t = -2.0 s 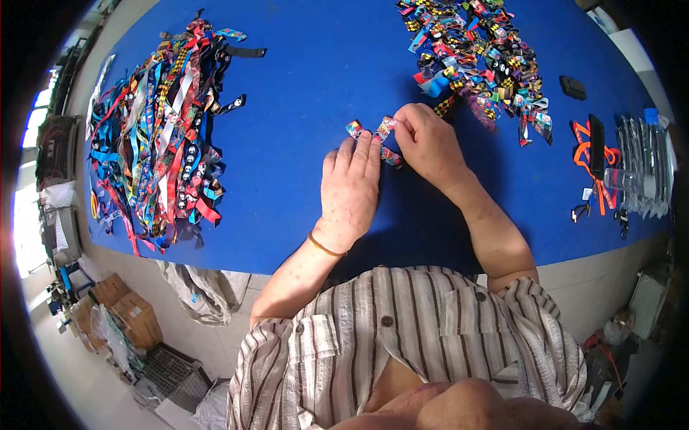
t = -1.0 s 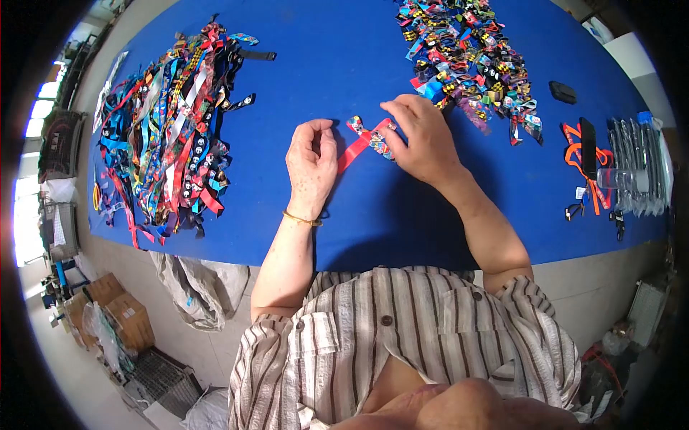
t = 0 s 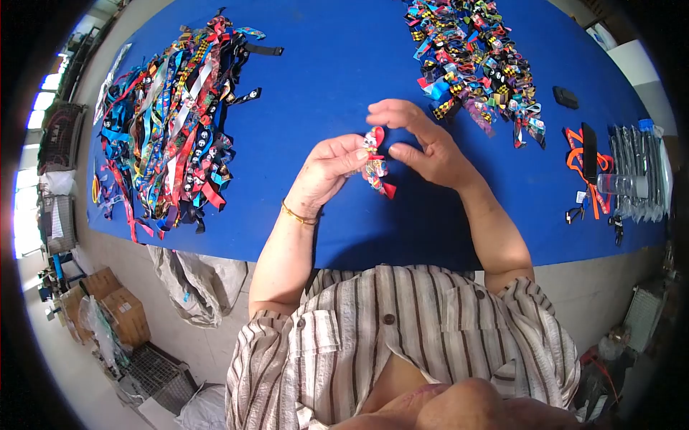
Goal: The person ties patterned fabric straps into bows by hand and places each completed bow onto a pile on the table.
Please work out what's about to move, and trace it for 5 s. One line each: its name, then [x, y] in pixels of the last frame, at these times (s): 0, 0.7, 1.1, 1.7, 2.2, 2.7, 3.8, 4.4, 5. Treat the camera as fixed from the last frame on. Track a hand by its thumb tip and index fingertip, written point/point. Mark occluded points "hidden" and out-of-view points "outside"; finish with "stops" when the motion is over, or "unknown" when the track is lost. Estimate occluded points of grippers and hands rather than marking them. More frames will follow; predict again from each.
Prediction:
red patterned fabric strap bow: [375, 162] [372, 143] [378, 146] [386, 129] [382, 120] [348, 116] [368, 5] outside hidden
left hand: [363, 153]/[374, 153] [352, 130]/[372, 134] [373, 150]/[377, 143] [358, 135]/[368, 137] [337, 133]/[343, 134] [341, 122]/[329, 115] [334, 129]/[334, 124] stops
right hand: [392, 149]/[378, 125] [388, 145]/[390, 141] [387, 144]/[387, 143] [398, 125]/[402, 127] [396, 117]/[401, 117] [367, 112]/[373, 111] [377, 1]/[380, 1] outside [345, 38]/[350, 35]

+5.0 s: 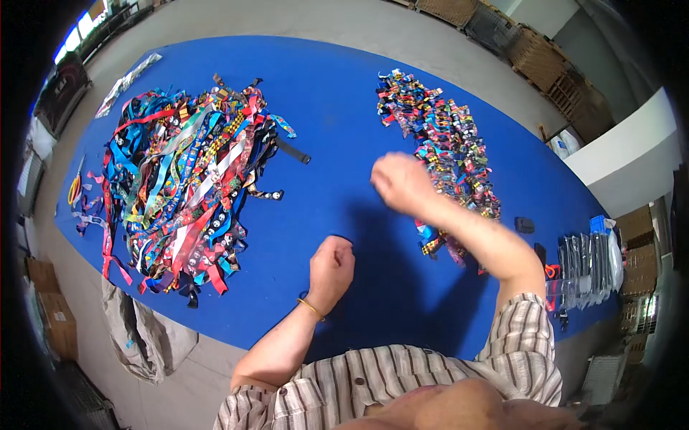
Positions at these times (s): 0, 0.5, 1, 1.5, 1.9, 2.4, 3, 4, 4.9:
left hand: [348, 249]/[347, 248] [356, 252]/[355, 248] [453, 427]/outside outside/[415, 419] outside/[480, 413] [433, 404]/[435, 389] [382, 426]/[392, 415] outside/[370, 422] [301, 192]/[348, 259]
right hand: [377, 178]/[380, 176] [363, 300]/[370, 295] [364, 295]/[369, 289] [359, 290]/[365, 287] stops

